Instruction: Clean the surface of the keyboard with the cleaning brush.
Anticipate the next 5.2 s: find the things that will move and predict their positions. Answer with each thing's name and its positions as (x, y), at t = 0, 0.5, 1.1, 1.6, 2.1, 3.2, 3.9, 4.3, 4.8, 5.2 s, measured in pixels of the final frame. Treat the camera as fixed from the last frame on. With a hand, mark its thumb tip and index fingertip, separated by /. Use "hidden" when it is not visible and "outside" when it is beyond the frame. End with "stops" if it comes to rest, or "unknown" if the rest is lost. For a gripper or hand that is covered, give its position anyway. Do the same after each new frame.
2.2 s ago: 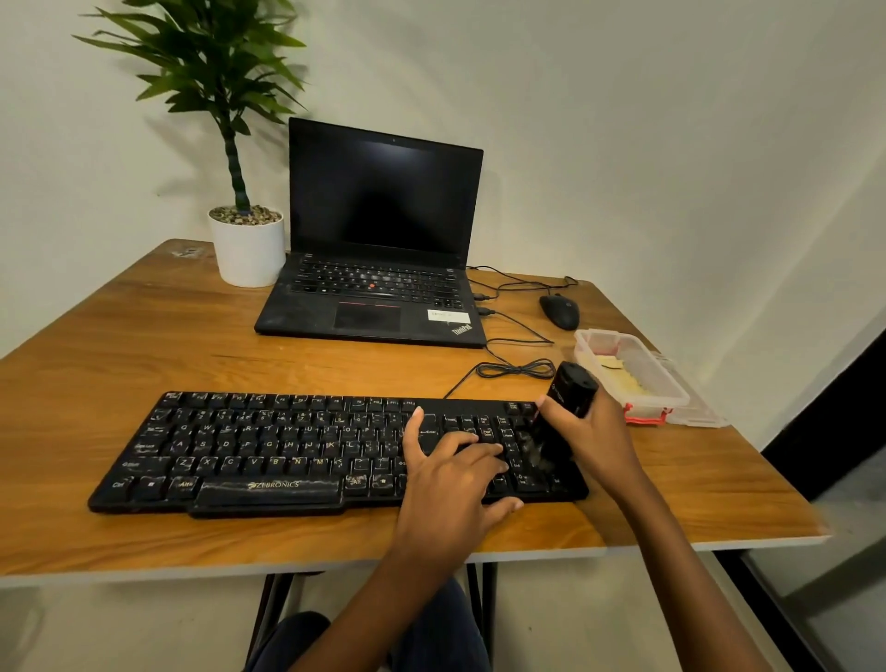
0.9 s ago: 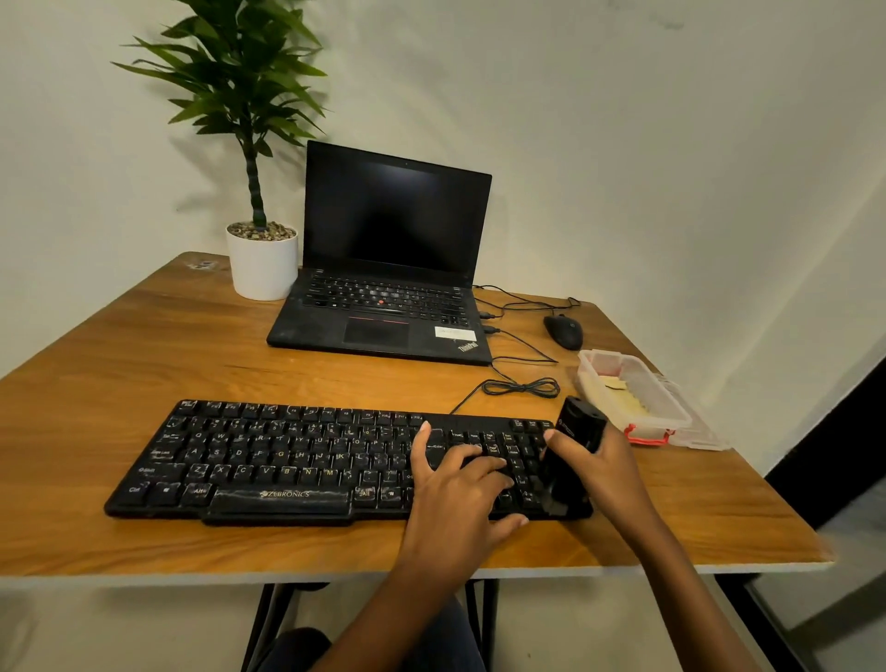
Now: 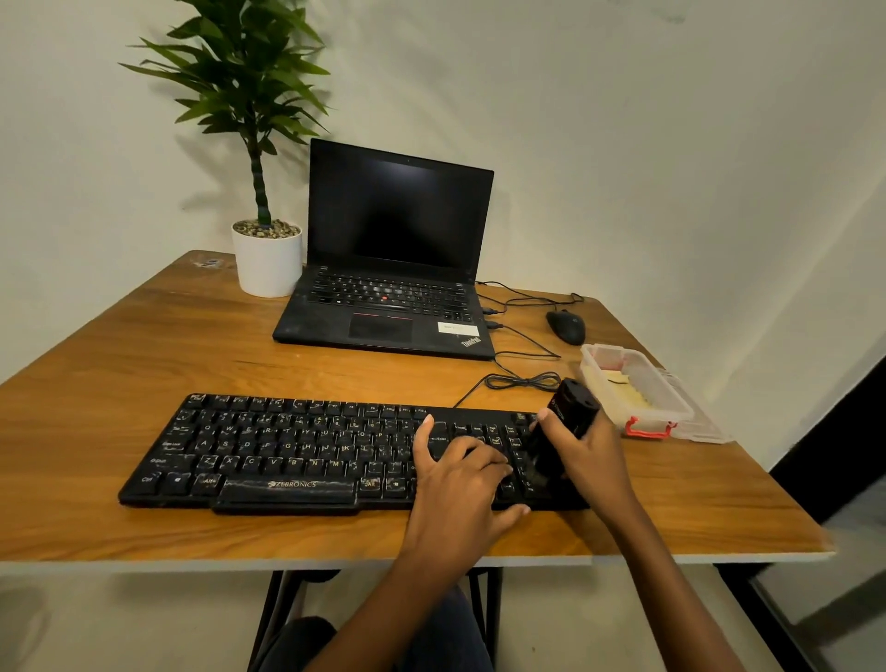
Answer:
black cleaning brush: (561, 424) (558, 440) (568, 432) (551, 414) (532, 416) (541, 397) (518, 382) (517, 378) (523, 386) (547, 433)
left hand: (535, 517)/(512, 480) (532, 515)/(510, 478) (533, 518)/(507, 478) (533, 516)/(508, 479) (534, 519)/(510, 481) (538, 509)/(511, 481) (537, 519)/(511, 481) (537, 521)/(511, 482) (522, 517)/(505, 481) (515, 505)/(485, 465)
right hand: (539, 410)/(544, 411) (525, 426)/(537, 420) (549, 411)/(554, 413) (528, 402)/(536, 398) (509, 401)/(516, 401) (519, 384)/(530, 377) (497, 371)/(509, 364) (495, 367)/(507, 364) (498, 371)/(515, 360) (520, 413)/(530, 410)

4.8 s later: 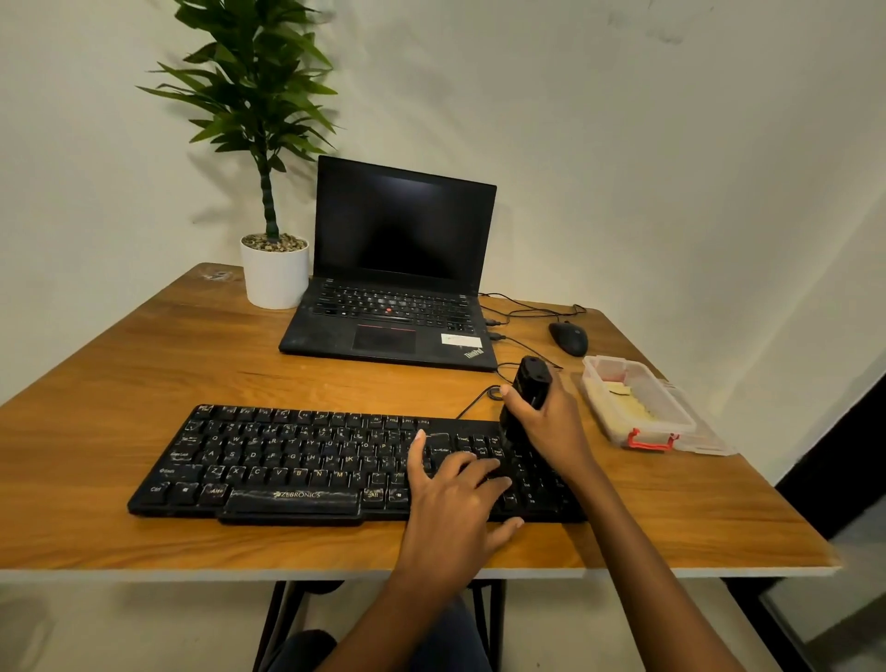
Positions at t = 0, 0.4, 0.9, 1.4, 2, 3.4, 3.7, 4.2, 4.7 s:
black cleaning brush: (525, 398) (549, 445) (536, 433) (537, 463) (544, 445) (521, 415) (513, 399) (508, 400) (520, 431)
left hand: (524, 529)/(507, 492) (517, 516)/(487, 477) (504, 510)/(464, 486) (502, 509)/(465, 488) stops
right hand: (500, 383)/(517, 372) (522, 425)/(531, 422) (510, 418)/(523, 409) (514, 440)/(521, 438) (521, 425)/(528, 417) (500, 398)/(506, 393) (493, 385)/(504, 376) (485, 384)/(495, 379) (492, 408)/(504, 405)

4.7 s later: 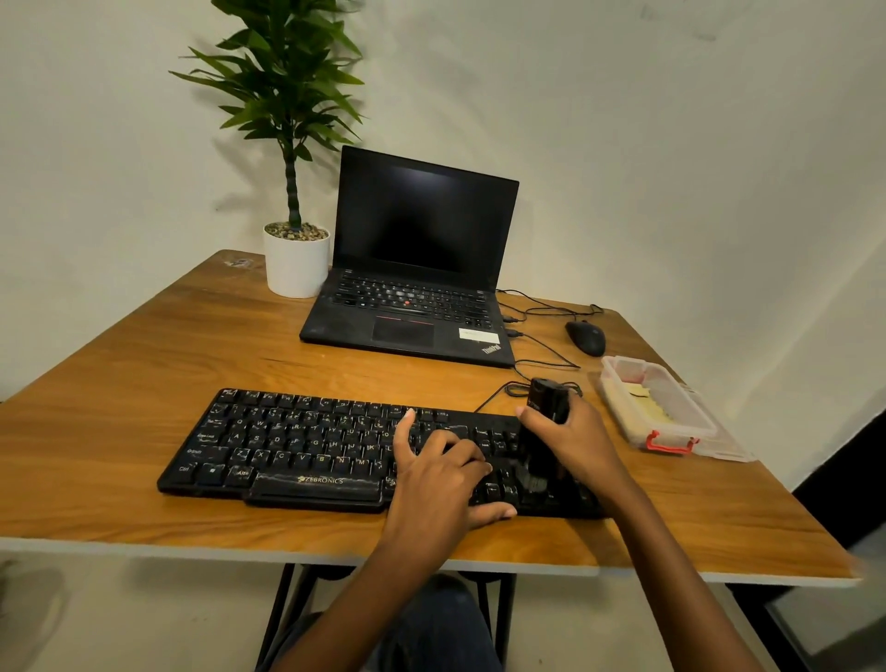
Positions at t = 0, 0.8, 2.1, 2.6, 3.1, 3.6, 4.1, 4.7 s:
black cleaning brush: (541, 427) (537, 387) (542, 440) (534, 439) (535, 451) (535, 457) (517, 438) (533, 437)
left hand: (522, 502)/(490, 483) (523, 503)/(489, 480) (510, 522)/(485, 478) (510, 523)/(487, 478) (508, 522)/(484, 478) stops
right hand: (514, 403)/(527, 400) (513, 374)/(533, 371) (514, 425)/(530, 415) (506, 427)/(520, 419) (504, 435)/(518, 430) (504, 446)/(518, 437) (487, 425)/(504, 413) (505, 425)/(521, 419)

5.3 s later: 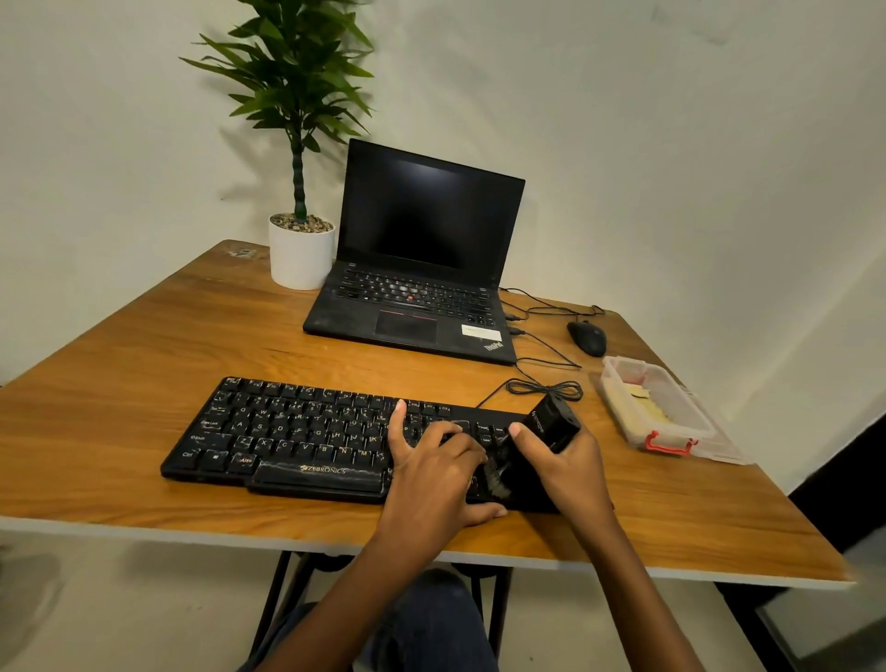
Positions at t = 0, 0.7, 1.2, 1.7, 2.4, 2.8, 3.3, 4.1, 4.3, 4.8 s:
black cleaning brush: (536, 439) (543, 433) (556, 441) (537, 392) (540, 407) (532, 384) (523, 393) (524, 404) (534, 394) (520, 387)
right hand: (509, 425)/(524, 425) (513, 423)/(531, 412) (527, 424)/(541, 421) (513, 381)/(533, 377) (515, 399)/(534, 391) (510, 375)/(531, 367) (500, 385)/(516, 372) (500, 393)/(512, 383) (513, 383)/(529, 372) (499, 376)/(516, 364)

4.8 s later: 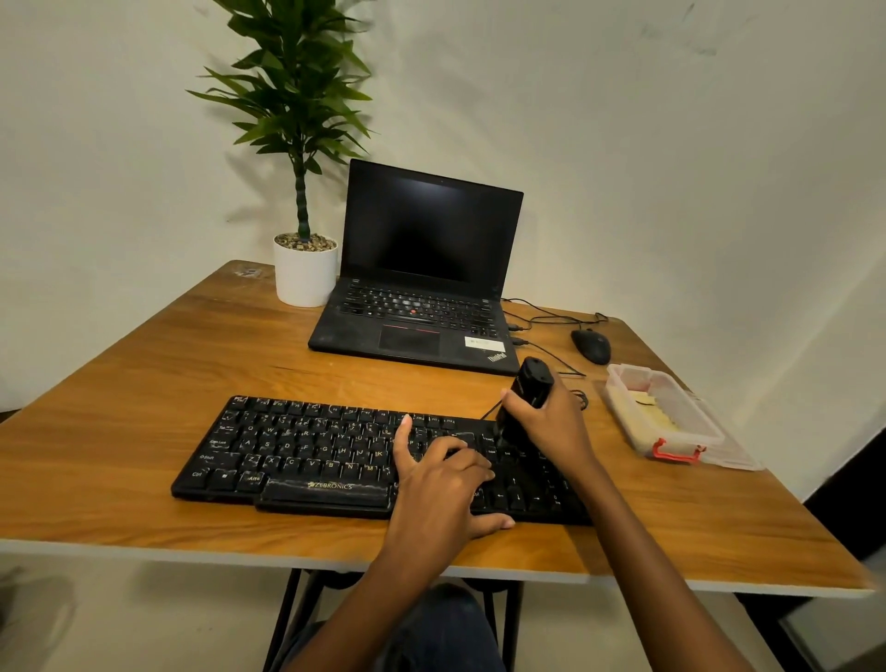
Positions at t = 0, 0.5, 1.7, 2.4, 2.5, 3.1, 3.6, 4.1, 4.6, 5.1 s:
black cleaning brush: (523, 398) (514, 402) (510, 405) (555, 430) (554, 417) (548, 430) (517, 435) (494, 392) (510, 427) (501, 399)
left hand: (525, 527)/(493, 489) (523, 525)/(494, 489) (522, 518)/(493, 492) (520, 516)/(492, 492) (521, 517)/(493, 493) (422, 507)/(405, 460) (421, 503)/(400, 464) stops
right hand: (502, 387)/(519, 375) (491, 390)/(500, 384) (489, 394)/(503, 388) (530, 416)/(543, 404) (530, 403)/(543, 396) (520, 441)/(544, 408) (490, 471)/(507, 418) (470, 411)/(484, 366) (483, 452)/(498, 408) (471, 407)/(494, 374)

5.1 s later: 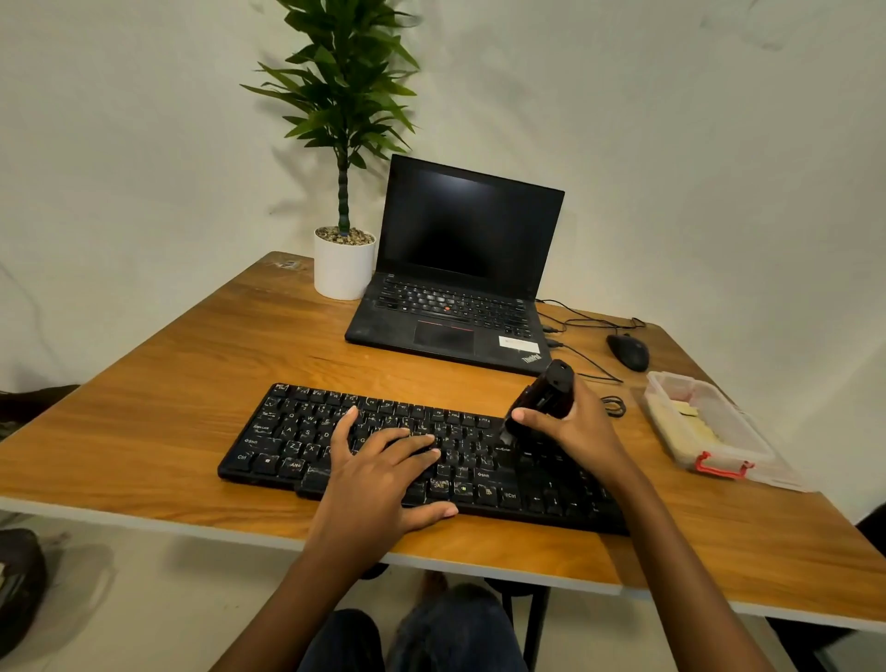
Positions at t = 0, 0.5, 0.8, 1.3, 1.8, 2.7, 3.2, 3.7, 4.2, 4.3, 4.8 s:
black cleaning brush: (540, 400) (552, 422) (545, 415) (515, 400) (518, 394) (520, 396) (521, 400) (517, 404) (520, 410) (534, 425) (512, 428)
right hand: (510, 407)/(533, 375) (530, 439)/(543, 399) (524, 425)/(538, 395) (493, 416)/(500, 390) (496, 408)/(500, 386) (514, 417)/(508, 391) (509, 414)/(506, 395) (491, 405)/(510, 398) (495, 413)/(514, 408) (505, 425)/(520, 423) (501, 457)/(500, 424)

